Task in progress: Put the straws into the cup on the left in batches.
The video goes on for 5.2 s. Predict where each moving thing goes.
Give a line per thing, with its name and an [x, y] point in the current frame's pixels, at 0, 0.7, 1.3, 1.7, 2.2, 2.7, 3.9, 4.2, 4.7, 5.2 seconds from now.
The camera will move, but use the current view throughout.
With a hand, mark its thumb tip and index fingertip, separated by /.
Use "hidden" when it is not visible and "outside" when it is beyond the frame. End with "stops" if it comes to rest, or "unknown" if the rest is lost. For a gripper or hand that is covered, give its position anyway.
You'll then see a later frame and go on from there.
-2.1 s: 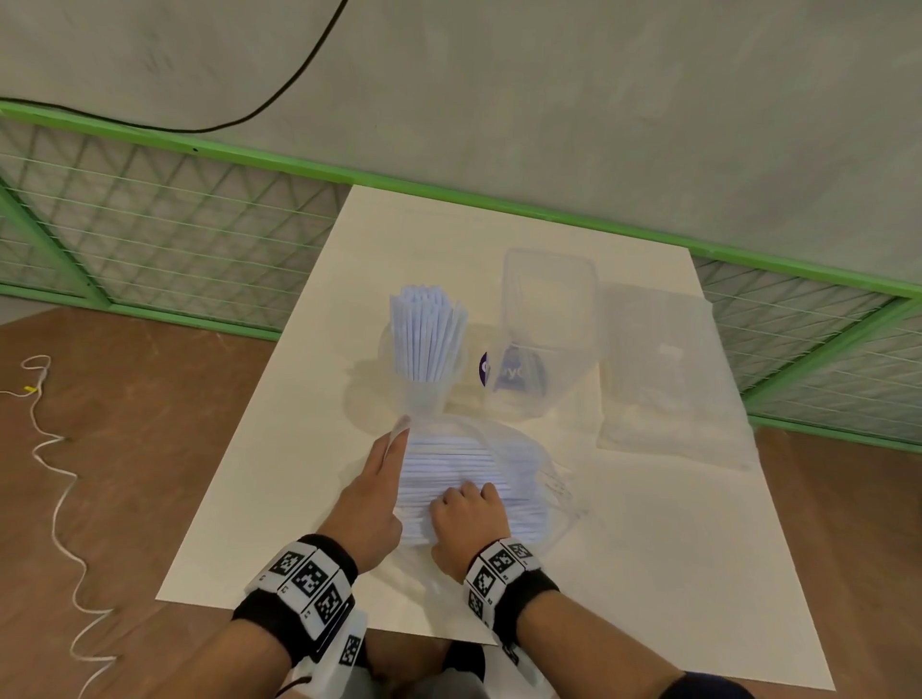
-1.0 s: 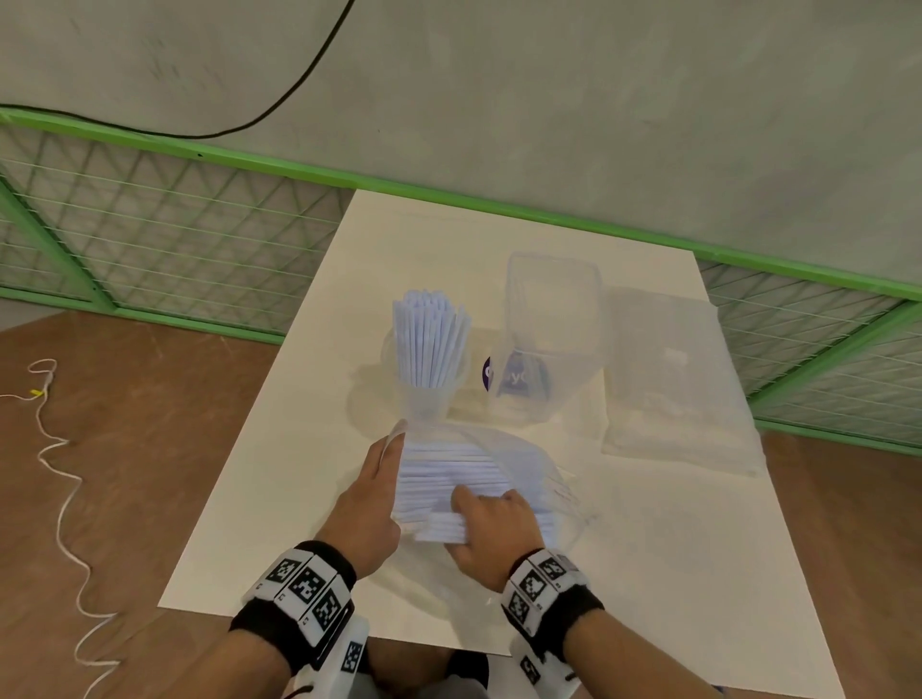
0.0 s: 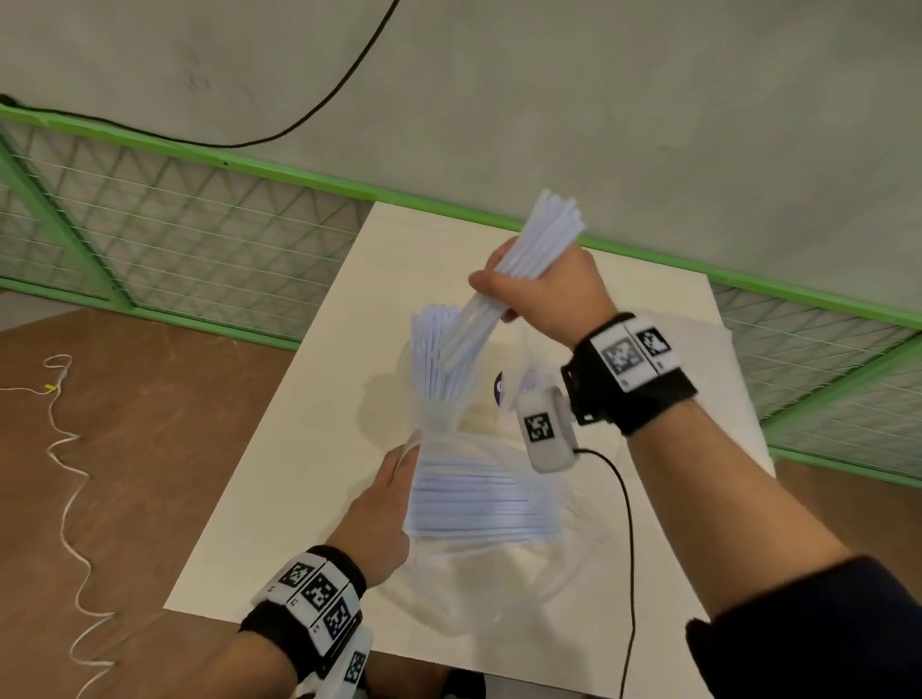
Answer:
bunch of pale blue wrapped straws: hidden hidden hidden hidden hidden hidden [485, 551] [495, 547] [503, 528] [527, 462]
left hand: [395, 528]/[419, 437] [393, 527]/[415, 436] [394, 529]/[418, 437] [392, 535]/[416, 440] [414, 533]/[431, 436] [405, 537]/[425, 447] [396, 544]/[422, 447] [396, 537]/[419, 444] stops
right hand: [476, 274]/[490, 278] [427, 344]/[433, 297] [413, 352]/[425, 296] [404, 337]/[415, 289] [488, 593]/[459, 542] [479, 584]/[461, 547] [464, 550]/[460, 531] [454, 545]/[459, 516] [471, 532]/[486, 546] [491, 465]/[498, 464]

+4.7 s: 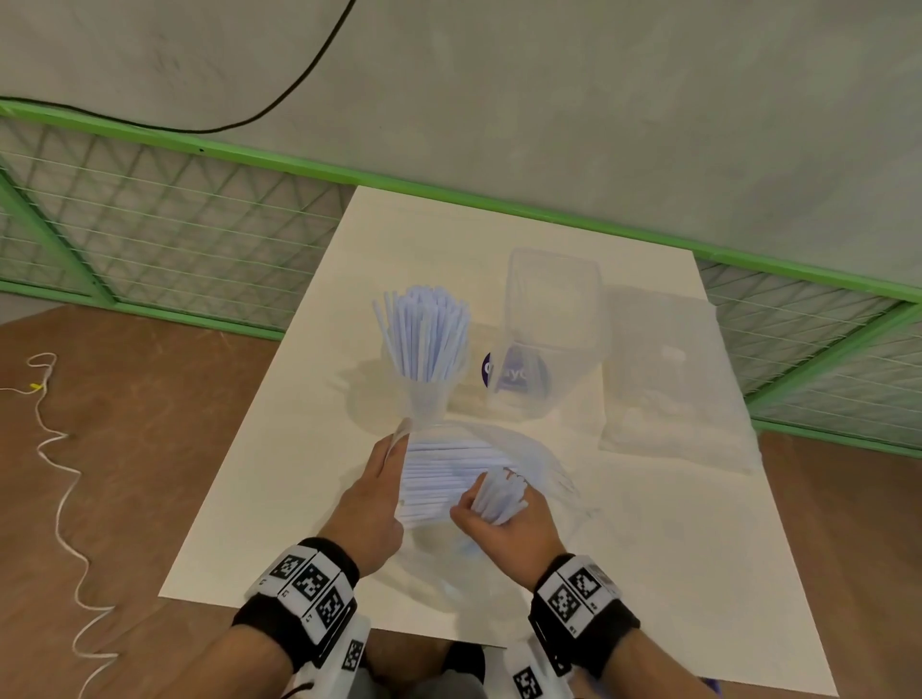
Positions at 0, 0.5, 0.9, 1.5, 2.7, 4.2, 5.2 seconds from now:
bunch of pale blue wrapped straws: [491, 504] [511, 438] [455, 275] hidden hidden hidden hidden
right hand: [460, 509]/[475, 522] [476, 442]/[483, 442] [425, 276]/[436, 276] [420, 309]/[441, 248] [436, 309]/[423, 292] [435, 407]/[407, 404] [472, 557]/[460, 537]

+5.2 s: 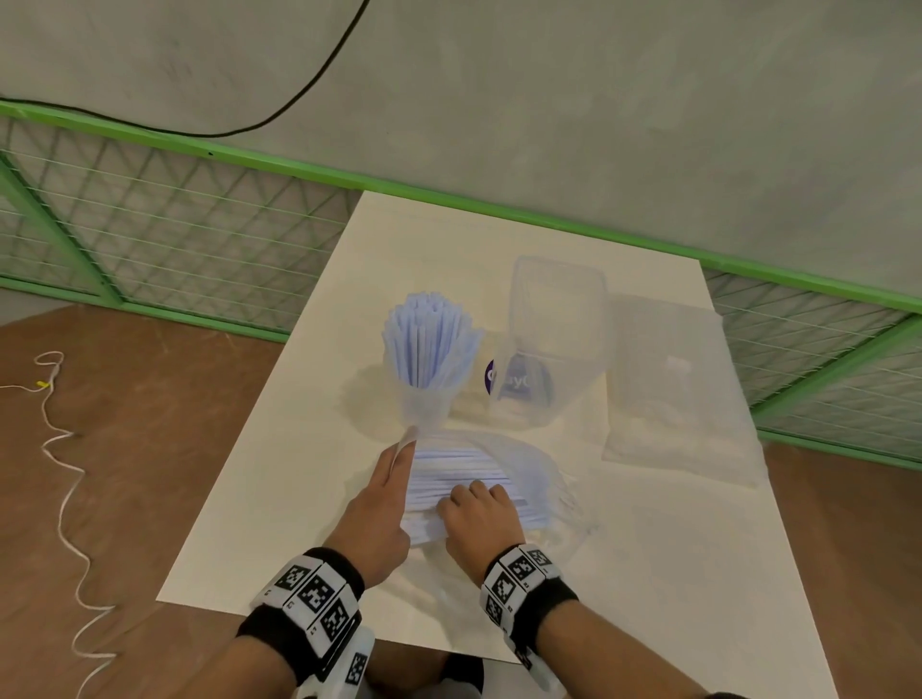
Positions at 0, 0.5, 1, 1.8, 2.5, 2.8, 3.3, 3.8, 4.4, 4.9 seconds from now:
bunch of pale blue wrapped straws: hidden hidden [477, 531] [502, 506] [508, 449] [493, 288] hidden hidden hidden hidden
right hand: [471, 567]/[460, 546] [466, 563]/[452, 538] [456, 525]/[449, 508] [459, 506]/[470, 509] [482, 445]/[490, 444] [459, 285]/[473, 288] [430, 301]/[478, 224] [427, 356]/[452, 288] [443, 337]/[452, 296] [439, 343]/[432, 318]

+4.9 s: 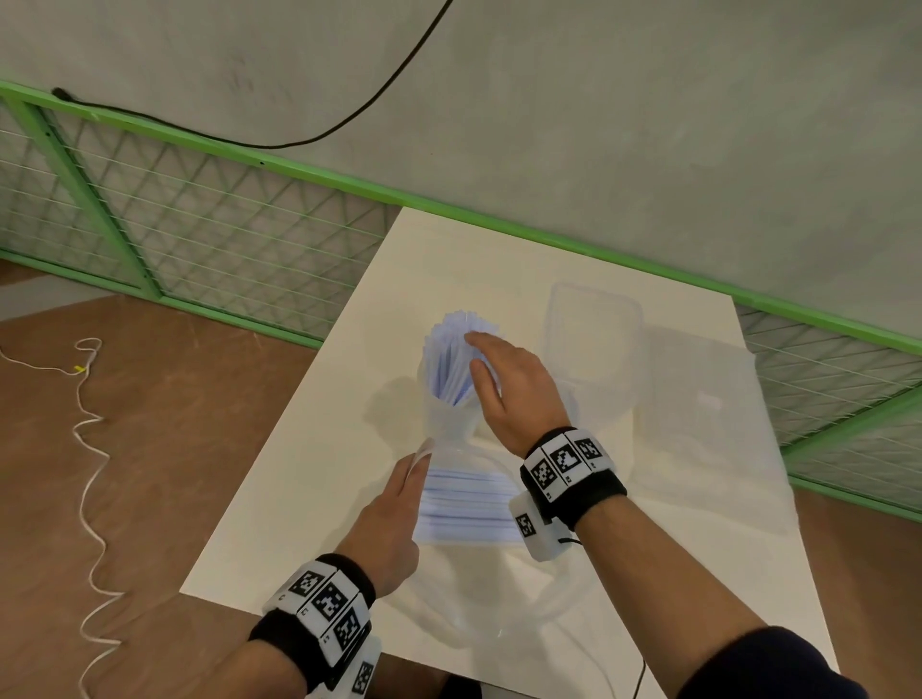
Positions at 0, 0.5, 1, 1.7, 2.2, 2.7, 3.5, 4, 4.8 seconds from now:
bunch of pale blue wrapped straws: hidden hidden hidden hidden [502, 553] [534, 512] [554, 456] [503, 312] hidden
left hand: [403, 535]/[427, 443] [412, 541]/[440, 447] [428, 544]/[455, 452] [427, 540]/[454, 450] [421, 539]/[455, 447] [409, 539]/[444, 444] stops
right hand: [477, 362]/[469, 336] [442, 356]/[453, 309] [486, 587]/[471, 538] [479, 539]/[474, 516] [473, 547]/[472, 526] [498, 492]/[515, 521] [532, 446]/[540, 448] [483, 302]/[493, 305] [474, 344]/[478, 298]

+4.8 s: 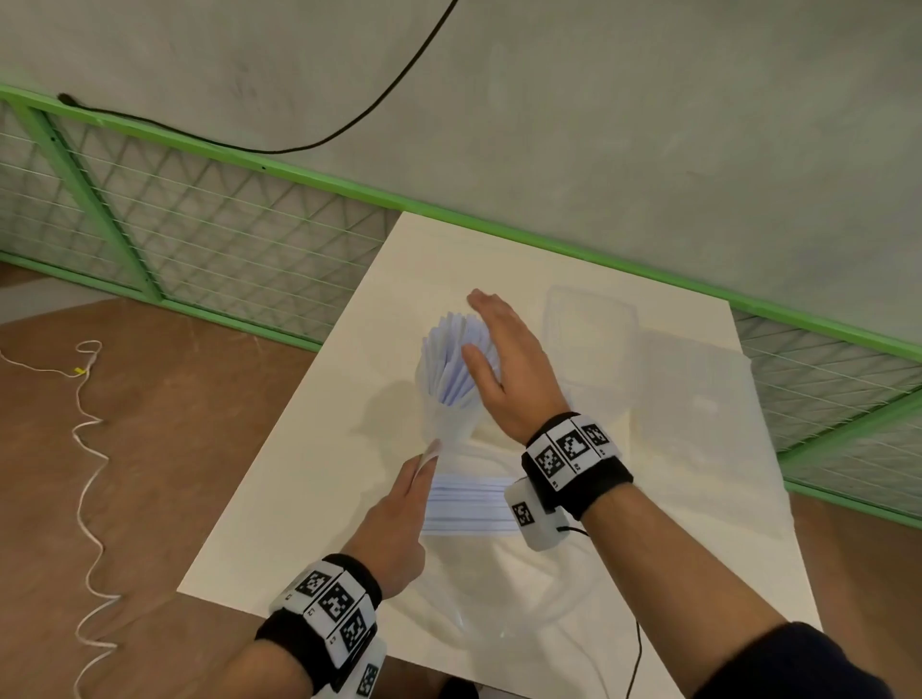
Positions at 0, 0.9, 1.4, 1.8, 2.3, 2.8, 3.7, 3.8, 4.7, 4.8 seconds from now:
bunch of pale blue wrapped straws: hidden hidden hidden hidden hidden hidden [502, 559] [507, 562] [554, 532] [550, 538]
right hand: [471, 345]/[474, 300] [435, 370]/[456, 306] [436, 370]/[449, 319] [477, 537]/[455, 519] [482, 580]/[470, 548] [477, 541]/[461, 504] [475, 558]/[470, 543] [473, 560]/[470, 543] [527, 524]/[557, 551] [523, 535]/[556, 564]

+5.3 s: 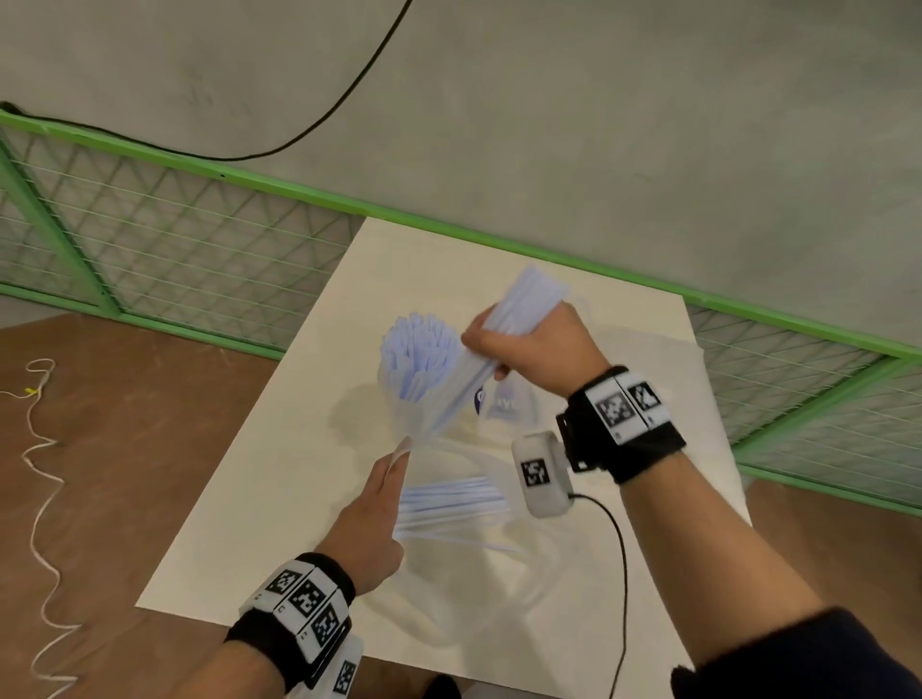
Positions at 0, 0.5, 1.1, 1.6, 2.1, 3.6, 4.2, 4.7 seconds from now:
bunch of pale blue wrapped straws: [484, 353] [432, 341] hidden hidden hidden hidden hidden hidden
bunch of pale blue wrapped straws: [451, 503] [451, 503] [451, 503] [451, 503] [451, 503] [451, 516] [449, 521] [478, 502]
right hand: [473, 336]/[477, 341] [394, 357]/[411, 326] [421, 370]/[423, 319] [426, 385]/[436, 310] [412, 374]/[431, 304] [432, 537]/[417, 499] [418, 530]/[422, 518] [448, 505]/[458, 508]

